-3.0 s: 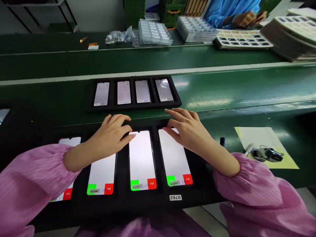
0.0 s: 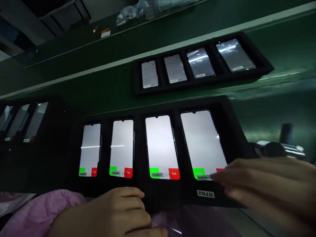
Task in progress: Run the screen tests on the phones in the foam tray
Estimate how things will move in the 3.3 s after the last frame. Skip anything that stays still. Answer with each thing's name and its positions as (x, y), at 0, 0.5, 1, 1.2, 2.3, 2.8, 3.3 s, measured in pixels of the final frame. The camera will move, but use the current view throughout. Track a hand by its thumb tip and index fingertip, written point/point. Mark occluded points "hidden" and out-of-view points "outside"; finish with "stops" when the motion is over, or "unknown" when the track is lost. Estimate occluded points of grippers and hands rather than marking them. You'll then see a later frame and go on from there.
clear screen film with barcode sticker: (162, 147) (160, 147) (158, 146) (157, 127) (155, 147) (150, 136) (150, 136)
clear screen film with barcode sticker: (122, 149) (122, 149) (122, 149) (122, 149) (122, 149) (129, 151) (137, 154)
left hand: (150, 236)/(159, 231) (112, 147)/(122, 154) (115, 128)/(120, 124) (114, 127)/(117, 125) (89, 206)/(98, 209) (77, 161)/(83, 165) (87, 130)/(89, 126)

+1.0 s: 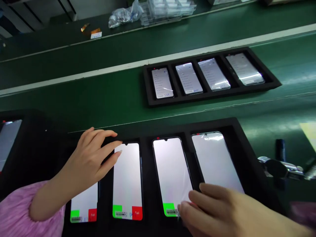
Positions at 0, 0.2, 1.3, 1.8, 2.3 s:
clear screen film with barcode sticker: (173, 179) (171, 156) (169, 182) (162, 167) (162, 167)
left hand: (114, 150)/(120, 144) (113, 149)/(116, 145) outside (65, 202)/(75, 208) (78, 152)/(79, 146)
right hand: (186, 207)/(188, 214) (184, 156)/(179, 162) (185, 201)/(180, 203) unknown

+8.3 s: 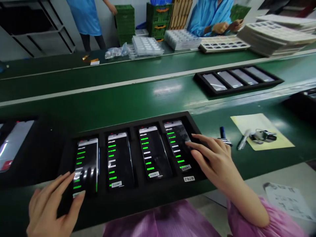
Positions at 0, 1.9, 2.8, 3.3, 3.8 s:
left hand: (79, 193)/(71, 176) (98, 205)/(97, 187) (75, 174)/(74, 160) (110, 202)/(110, 185) (71, 215)/(67, 195)

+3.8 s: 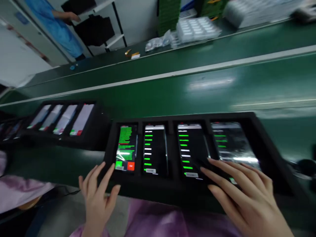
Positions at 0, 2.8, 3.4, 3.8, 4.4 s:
left hand: (116, 180)/(115, 164) (122, 176)/(122, 161) (120, 177)/(118, 163) (122, 178)/(120, 164) (124, 171)/(124, 162)
right hand: (216, 186)/(204, 170) (266, 189)/(246, 171) (269, 186)/(246, 176) (260, 170)/(244, 157) (214, 180)/(201, 168)

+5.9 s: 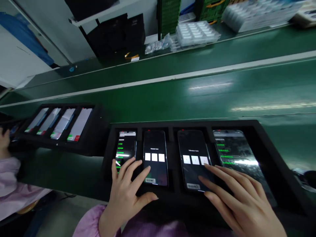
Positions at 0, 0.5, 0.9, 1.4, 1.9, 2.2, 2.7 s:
left hand: (155, 192)/(148, 167) (153, 188)/(151, 169) (150, 186)/(151, 170) (150, 185)/(152, 171) (148, 178)/(146, 157) (138, 180)/(135, 161) (155, 179)/(152, 157)
right hand: (208, 192)/(201, 179) (209, 187)/(202, 179) (241, 185)/(224, 170) (269, 176)/(243, 160) (267, 185)/(245, 167) (254, 185)/(235, 169) (207, 203)/(196, 182)

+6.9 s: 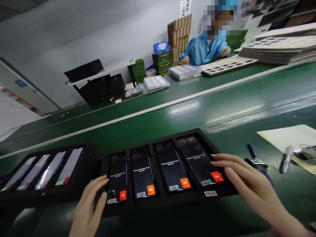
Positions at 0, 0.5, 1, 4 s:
black foam tray of four white-screen phones: (43, 172) (43, 172) (43, 172) (73, 171)
left hand: (102, 190)/(105, 179) (129, 185)/(127, 175) (131, 195)/(133, 184) (83, 188)/(93, 178)
right hand: (223, 164)/(212, 163) (224, 182)/(211, 184) (193, 193)/(187, 186) unknown

